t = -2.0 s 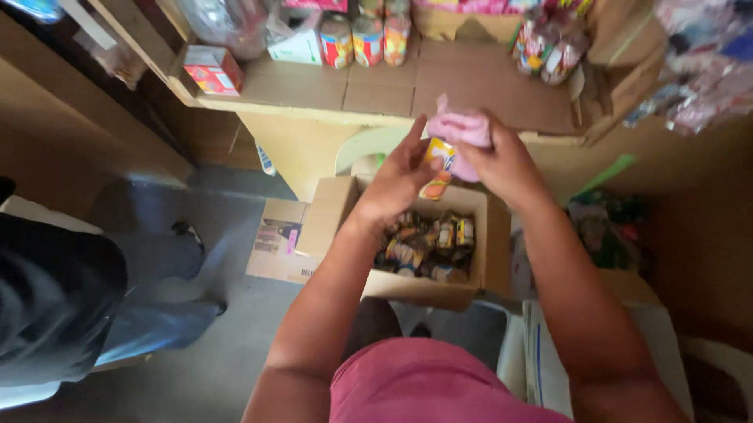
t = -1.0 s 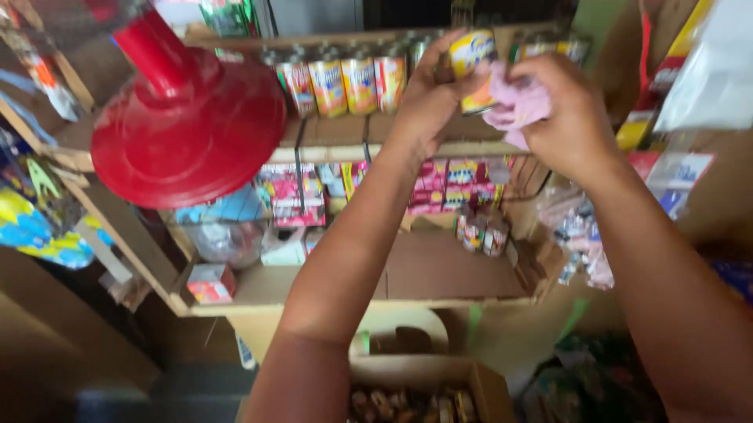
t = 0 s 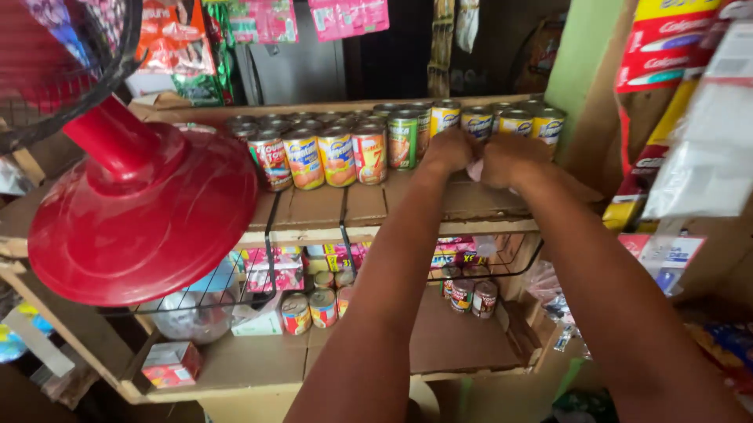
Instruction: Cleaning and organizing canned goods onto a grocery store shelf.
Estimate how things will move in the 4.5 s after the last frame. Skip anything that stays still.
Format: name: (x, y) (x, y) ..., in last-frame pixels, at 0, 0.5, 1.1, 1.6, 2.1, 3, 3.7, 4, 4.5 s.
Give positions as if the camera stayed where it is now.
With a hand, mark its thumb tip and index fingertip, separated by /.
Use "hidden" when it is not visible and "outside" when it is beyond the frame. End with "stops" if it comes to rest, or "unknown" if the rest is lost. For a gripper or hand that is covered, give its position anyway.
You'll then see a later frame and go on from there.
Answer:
pink cloth: (475, 169) (498, 169) outside outside outside outside (459, 418) (489, 395) (513, 354)
large blue and yellow can: hidden hidden hidden hidden outside outside outside (454, 391) (502, 324)
left hand: (474, 156)/(465, 146) (485, 161)/(491, 148) outside/(402, 409) outside outside outside outside/(419, 399) (472, 421)/(444, 358) (509, 345)/(477, 309)
right hand: (479, 174)/(482, 160) (506, 190)/(505, 168) outside/(420, 422) outside outside outside outside/(442, 419) (472, 388)/(468, 374) (504, 363)/(508, 343)

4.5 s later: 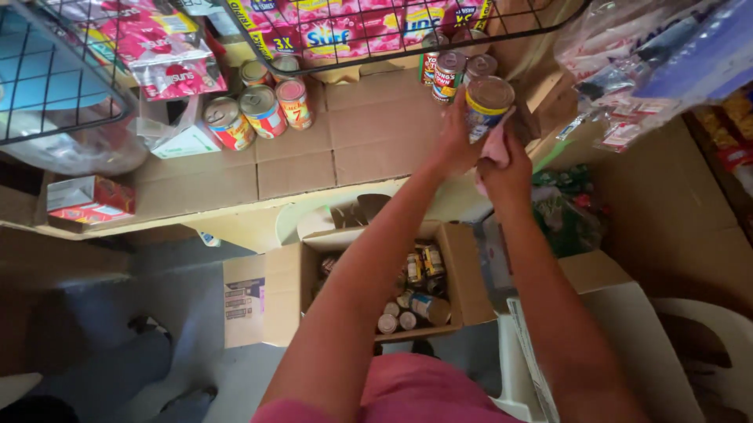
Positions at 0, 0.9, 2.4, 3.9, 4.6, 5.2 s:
pink cloth: (494, 148) (474, 200) (331, 295) (387, 235) (380, 153) (389, 142)
large blue and yellow can: (486, 108) hidden (471, 96) stops
green sardine can: hidden hidden (293, 295) (375, 284) (366, 92) (382, 59)
left hand: (489, 133)/(455, 89) (453, 174)/(444, 150) (317, 295)/(294, 289) (357, 269)/(351, 239) (372, 96)/(359, 78) (394, 96)/(375, 67)
right hand: (482, 159)/(491, 134) (469, 208)/(478, 188) (324, 294)/(324, 295) (388, 241)/(372, 244) (368, 138)/(372, 103) (375, 116)/(379, 89)

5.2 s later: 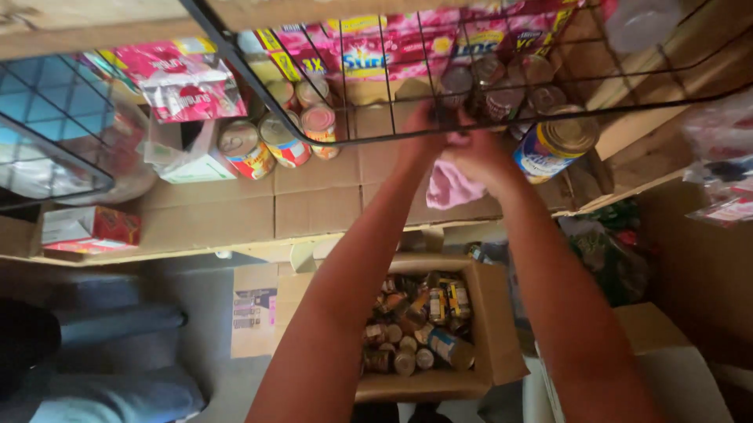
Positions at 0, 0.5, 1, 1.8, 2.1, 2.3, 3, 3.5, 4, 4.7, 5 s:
pink cloth: (452, 183) (441, 262) (377, 376) (421, 335) (450, 347) (470, 353) (491, 366) (495, 383) (486, 324) (476, 198) (479, 213)
green sardine can: (453, 92) hidden hidden hidden hidden hidden (467, 75) stops
red sardine can: hidden hidden hidden (380, 357) outside outside (460, 418) outside (434, 310) (473, 110) (497, 109)
left hand: (462, 134)/(443, 99) (416, 232)/(413, 219) (366, 362)/(354, 353) (371, 334)/(355, 302) (431, 382)/(380, 315) (432, 380)/(406, 330) (446, 381)/(436, 328) (458, 405)/(441, 345) (438, 292)/(418, 244) (460, 117)/(445, 84) (441, 168)/(437, 138)
right hand: (439, 154)/(446, 125) (435, 252)/(435, 241) (367, 364)/(361, 356) (416, 320)/(410, 309) (442, 354)/(436, 321) (472, 345)/(455, 326) (479, 363)/(471, 331) (482, 373)/(462, 350) (470, 327)/(473, 291) (458, 163)/(460, 134) (464, 206)/(464, 192)

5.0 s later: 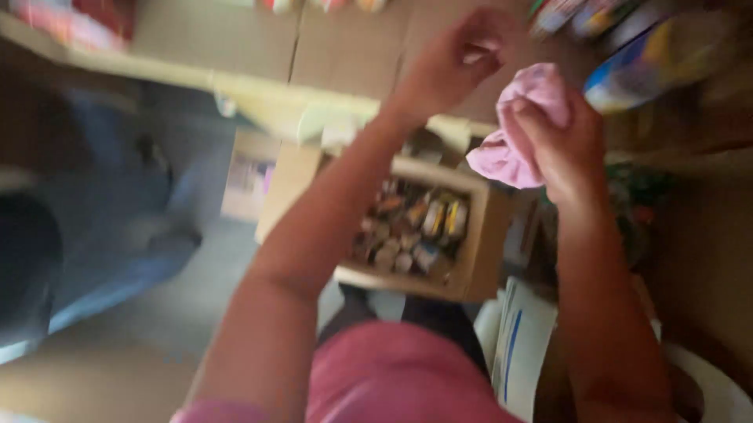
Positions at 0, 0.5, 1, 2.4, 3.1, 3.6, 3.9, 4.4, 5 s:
pink cloth: (520, 129) (390, 251) (369, 249) (557, 246) outside (489, 198) (386, 257) (366, 253) (401, 249)
short red can: hidden hidden hidden (497, 280) outside hidden hidden hidden hidden
left hand: (494, 67)/(502, 27) (355, 262)/(359, 247) (357, 262)/(356, 243) (508, 238)/(503, 168) (732, 67)/outside (465, 161)/(448, 162) (352, 256)/(351, 246) (351, 247)/(347, 238) (364, 249)/(353, 208)
right hand: (507, 117)/(512, 101) (386, 242)/(384, 237) (366, 249)/(365, 239) (561, 226)/(557, 202) outside (485, 194)/(491, 190) (378, 244)/(378, 246) (358, 243)/(357, 237) (395, 210)/(384, 208)

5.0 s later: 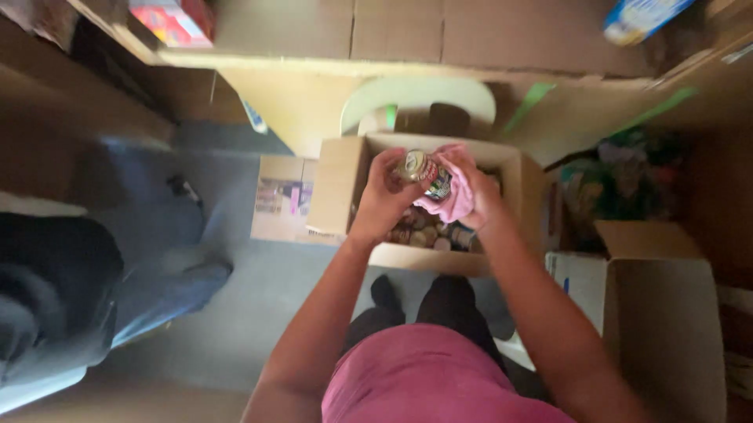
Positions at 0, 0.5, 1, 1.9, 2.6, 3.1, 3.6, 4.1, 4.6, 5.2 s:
pink cloth: (453, 188) (531, 107) (598, 53) (595, 61) (457, 226) (420, 235) (434, 168) (518, 181) (506, 211) (509, 197)
green sardine can: (427, 174) (496, 158) (563, 43) outside hidden hidden outside stops
red sardine can: hidden hidden hidden hidden hidden hidden hidden (474, 221) (500, 232) (493, 172)
left hand: (425, 182)/(411, 150) (478, 145)/(498, 138) (549, 46)/(544, 30) (594, 26)/outside (405, 224)/(415, 214) (399, 230)/(386, 234) (428, 172)/(445, 189) (449, 170)/(493, 200) (491, 169)/(521, 185) (451, 127)/(489, 126)
right hand: (446, 152)/(434, 153) (533, 102)/(515, 101) (581, 52)/(586, 38) (594, 29)/(593, 31) (449, 215)/(447, 214) (410, 224)/(414, 224) (431, 177)/(428, 153) (500, 179)/(499, 163) (505, 209)/(527, 182) (498, 179)/(506, 163)

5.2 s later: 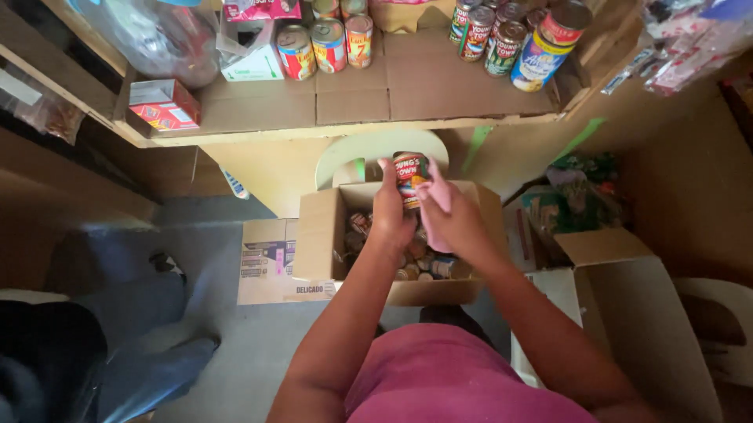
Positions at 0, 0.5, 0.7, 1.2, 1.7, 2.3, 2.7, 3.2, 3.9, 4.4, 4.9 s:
pink cloth: (438, 206) (484, 92) (481, 69) (474, 122) (428, 207) (434, 219) (408, 180) (409, 168) (432, 176) (439, 140) (497, 101)
red sardine can: (412, 180) (468, 43) (478, 21) (466, 21) stops
yellow and black can: hidden hidden hidden hidden hidden hidden hidden (377, 191) (408, 194) (419, 158) (459, 52)
left hand: (385, 159)/(416, 156) (458, 42)/(454, 37) (469, 31)/(463, 20) (442, 85)/(438, 82) (433, 233)/(427, 233) (427, 229)/(436, 243) (404, 193)/(425, 197) (373, 180)/(380, 172) (411, 218)/(394, 145) (423, 179)/(419, 112) (489, 62)/(445, 40)
right hand: (424, 191)/(431, 181) (468, 84)/(474, 62) (468, 64)/(474, 48) (469, 116)/(471, 114) (427, 211)/(430, 196) (426, 215)/(431, 215) (406, 187)/(403, 169) (396, 183)/(397, 153) (430, 157)/(409, 150) (435, 135)/(424, 132) (483, 96)/(488, 87)

